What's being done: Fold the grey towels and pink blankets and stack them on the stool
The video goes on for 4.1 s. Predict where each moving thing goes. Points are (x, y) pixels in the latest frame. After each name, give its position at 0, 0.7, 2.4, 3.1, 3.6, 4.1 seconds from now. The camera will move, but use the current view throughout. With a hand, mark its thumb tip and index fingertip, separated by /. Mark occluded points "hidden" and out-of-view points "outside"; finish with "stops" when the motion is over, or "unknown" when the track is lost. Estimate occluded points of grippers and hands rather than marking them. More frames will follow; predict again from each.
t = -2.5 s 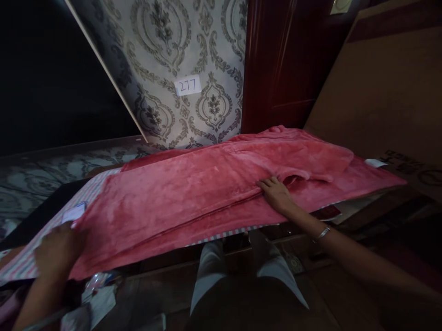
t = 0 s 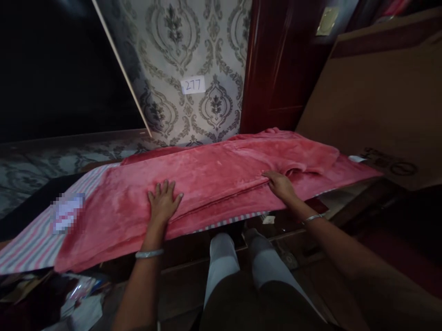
pink fleece blanket: (204, 179) (203, 172) (209, 169) (220, 168) (222, 171) (228, 169)
left hand: (179, 193)/(172, 183) (210, 196)/(215, 193) (230, 175)/(235, 174) (221, 184)/(215, 178) unknown
right hand: (269, 181)/(260, 175) (265, 178)/(259, 173) (235, 189)/(227, 179) unknown

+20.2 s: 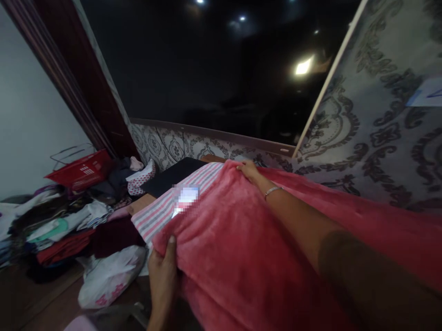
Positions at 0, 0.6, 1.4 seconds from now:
pink fleece blanket: (269, 257) outside outside
left hand: (174, 233)/(174, 231) outside outside
right hand: (235, 167)/(234, 167) (347, 180)/(346, 183) (407, 206)/(408, 190)

